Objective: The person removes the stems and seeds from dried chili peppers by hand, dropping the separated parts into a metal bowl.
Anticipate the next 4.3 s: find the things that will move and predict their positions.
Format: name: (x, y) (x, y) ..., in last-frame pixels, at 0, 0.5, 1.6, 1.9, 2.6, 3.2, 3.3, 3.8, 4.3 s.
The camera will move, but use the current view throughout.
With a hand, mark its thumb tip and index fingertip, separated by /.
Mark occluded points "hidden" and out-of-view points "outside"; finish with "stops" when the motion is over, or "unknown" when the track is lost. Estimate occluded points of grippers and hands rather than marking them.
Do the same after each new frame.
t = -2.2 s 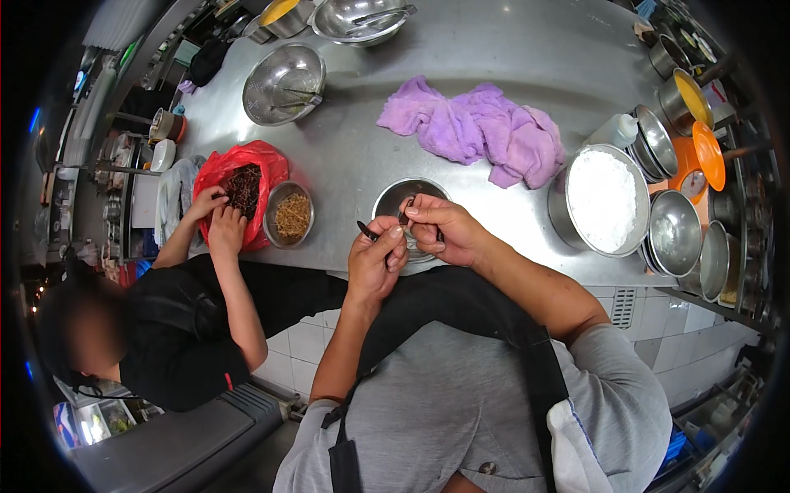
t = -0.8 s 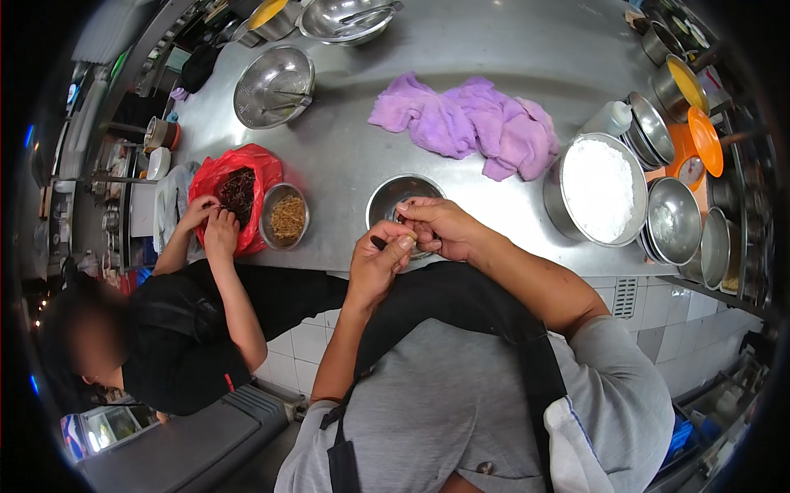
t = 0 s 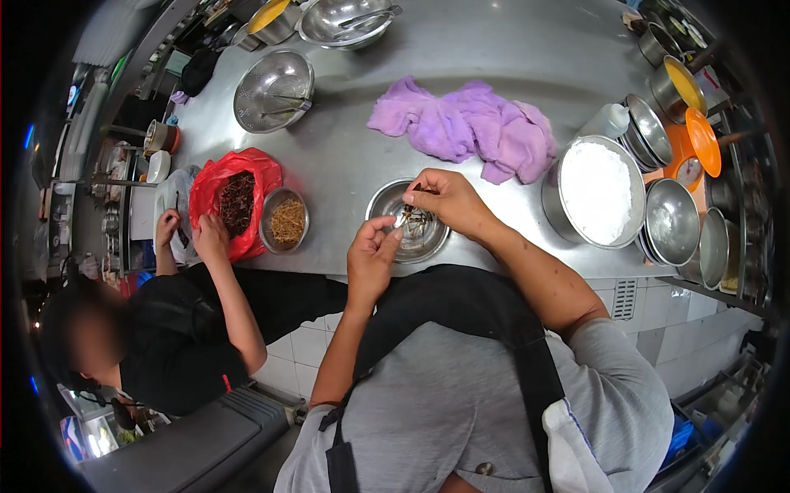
bunch of dried chili peppers: (412, 205) (405, 214) (408, 223) (395, 181) (409, 210) (442, 201) (449, 188) (403, 232) (399, 223)
left hand: (400, 231)/(396, 222) (402, 227)/(396, 223) (376, 207)/(394, 208) (374, 216)/(389, 212) (406, 233)/(405, 234) (404, 236)/(400, 221) (395, 224)/(386, 206) (364, 202)/(388, 194) (384, 206)/(407, 215)
right hand: (407, 197)/(410, 198) (395, 211)/(400, 209) (400, 231)/(402, 231) (414, 185)/(417, 189) (396, 219)/(401, 222) (428, 172)/(433, 191) (437, 162)/(434, 175) (395, 241)/(392, 232) (407, 214)/(401, 204)

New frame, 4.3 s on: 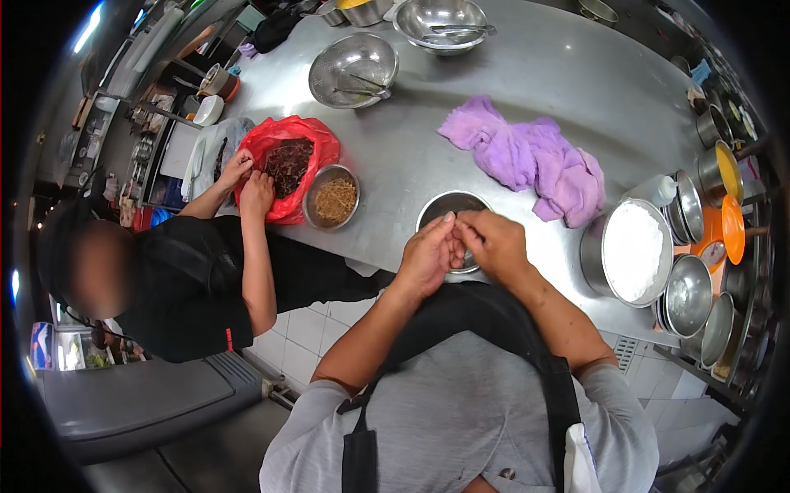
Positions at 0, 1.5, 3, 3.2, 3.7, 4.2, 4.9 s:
bunch of dried chili peppers: (458, 232) (463, 225) (506, 213) (496, 220) (479, 223) (375, 185) hidden
left hand: (447, 212)/(466, 227) (462, 241)/(458, 237) (483, 250)/(476, 229) (496, 251)/(487, 227) (481, 241)/(471, 218) (392, 229)/(382, 230) (382, 226)/(379, 225)
right hand: (468, 226)/(466, 215) (468, 219)/(464, 228) (513, 184)/(505, 197) (507, 187)/(498, 206) (485, 192)/(474, 211) (371, 160)/(364, 173) (267, 164)/(271, 159)

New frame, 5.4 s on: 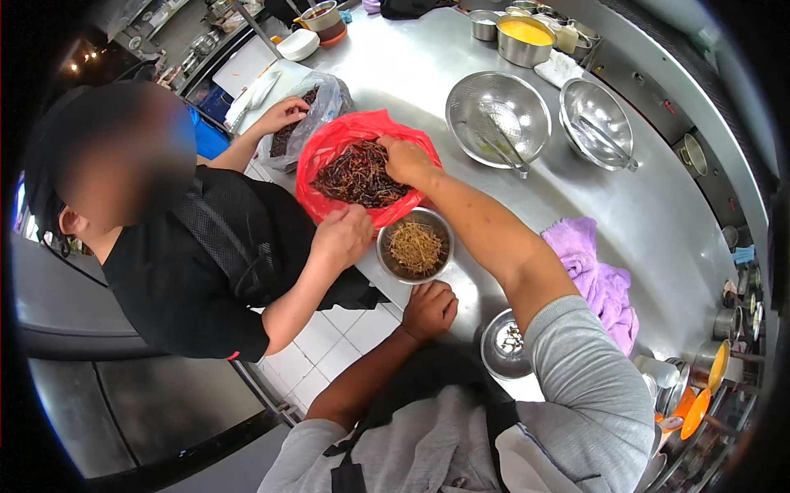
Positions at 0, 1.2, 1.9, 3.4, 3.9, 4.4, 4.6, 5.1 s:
bunch of dried chili peppers: hidden (567, 346) (511, 340) (515, 358) (522, 350) (525, 353) (526, 356) (525, 372)
left hand: (455, 302)/(452, 302) (563, 311)/(588, 318) (513, 305)/(525, 323) (536, 354)/(530, 352) (530, 352)/(527, 350) (530, 353)/(532, 344) (525, 356)/(534, 348) (539, 382)/(543, 376)
right hand: (389, 163)/(378, 147) (575, 360)/(585, 348) (547, 348)/(556, 335) (542, 344)/(549, 340) (553, 345)/(550, 345) (548, 347)/(548, 346) (545, 348)/(545, 346) (543, 348)/(540, 351)

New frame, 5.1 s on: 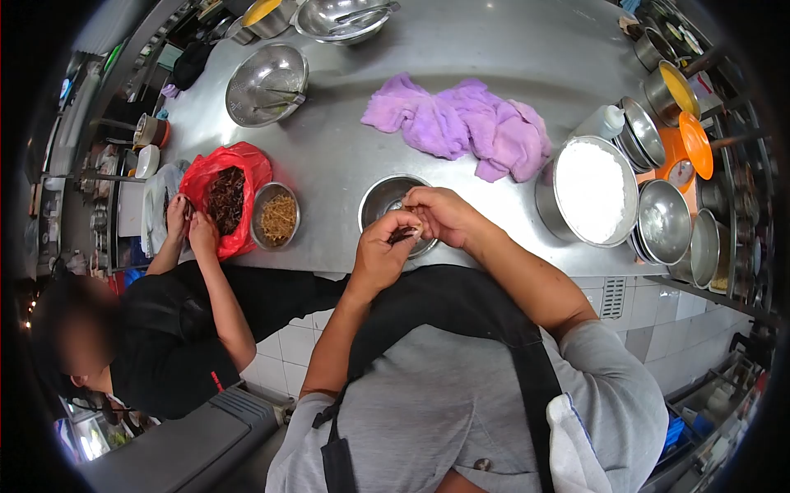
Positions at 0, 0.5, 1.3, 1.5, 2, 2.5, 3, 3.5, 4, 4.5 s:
bunch of dried chili peppers: (402, 233) (381, 214) (391, 216) (392, 219) (383, 225) (381, 217) (382, 214) (387, 215) (393, 219) (393, 228)
left hand: (421, 231)/(418, 222) (400, 215)/(398, 206) (402, 213)/(397, 206) (405, 216)/(400, 210) (401, 221)/(397, 223) (395, 208)/(400, 211) (400, 211)/(401, 215) (403, 210)/(402, 210) (409, 215)/(406, 209) (416, 225)/(417, 217)
right hand: (408, 200)/(408, 204) (405, 205)/(405, 203) (414, 187)/(424, 185) (408, 187)/(419, 189) (395, 192)/(402, 206) (398, 192)/(397, 203) (427, 175)/(422, 174) (405, 194)/(405, 196) (412, 183)/(423, 185) (403, 196)/(411, 213)

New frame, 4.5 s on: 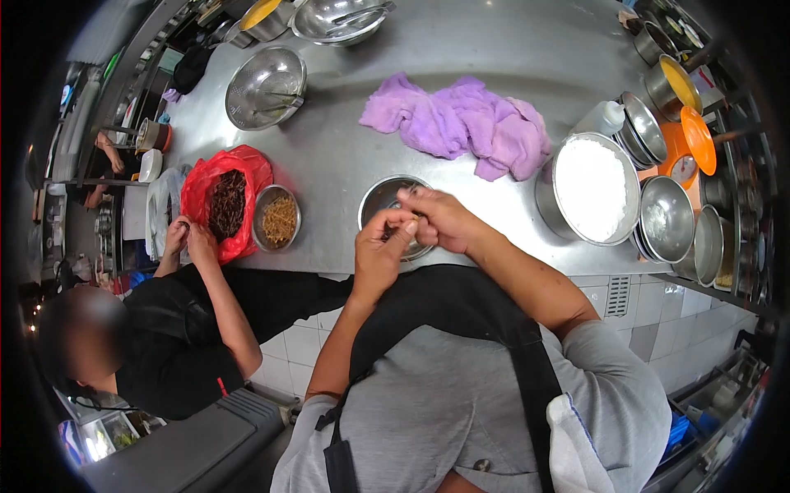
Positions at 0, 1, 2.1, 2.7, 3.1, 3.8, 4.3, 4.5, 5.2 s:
bunch of dried chili peppers: (390, 229) (403, 205) (404, 202) (404, 209) (410, 210) (391, 210) (374, 200) (398, 199) (408, 199)
left hand: (413, 226)/(414, 218) (401, 212)/(398, 208) (393, 213)/(395, 214) (383, 210)/(387, 213) (413, 241)/(413, 243) (405, 222)/(396, 204) (368, 205)/(379, 209) (390, 214)/(397, 221) (396, 219)/(391, 214)
right hand: (400, 197)/(409, 214) (399, 186)/(404, 195) (396, 195)/(396, 196) (402, 188)/(395, 195) (403, 190)/(410, 207) (400, 184)/(403, 191) (390, 213)/(384, 200) (388, 206)/(392, 211) (392, 201)/(402, 206)

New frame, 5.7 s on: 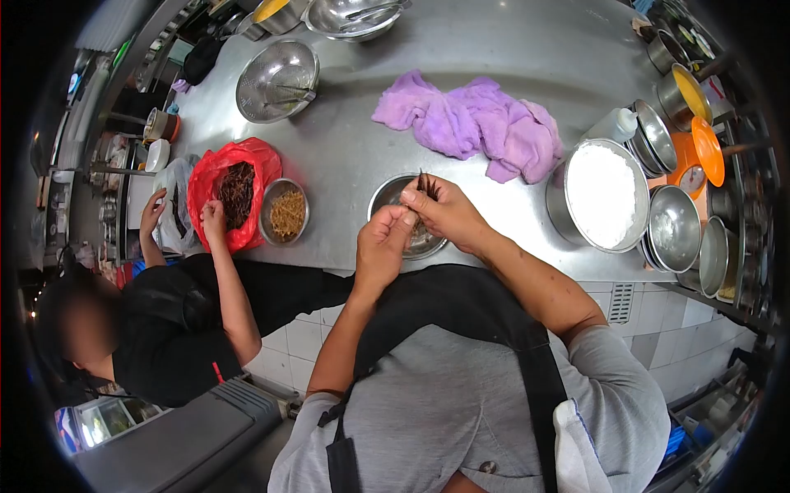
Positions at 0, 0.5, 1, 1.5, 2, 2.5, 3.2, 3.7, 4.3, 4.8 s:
bunch of dried chili peppers: (423, 189) (421, 190) (447, 195) (398, 237) (405, 219) (413, 206) (445, 205) (409, 219) (425, 198) (456, 195)
left hand: (413, 217)/(417, 219) (413, 224)/(416, 227) (372, 199)/(400, 221) (367, 193)/(401, 206) (380, 199)/(397, 209) (396, 207)/(409, 208) (367, 197)/(400, 212) (368, 188)/(401, 194) (403, 209)/(406, 211) (384, 201)/(397, 215)
right hand: (404, 189)/(414, 202) (404, 191)/(411, 207) (445, 155)/(431, 176) (399, 238)/(391, 228) (405, 213)/(399, 197) (409, 191)/(411, 193) (429, 182)/(437, 190) (400, 226)/(399, 222) (406, 200)/(412, 197) (444, 169)/(451, 176)

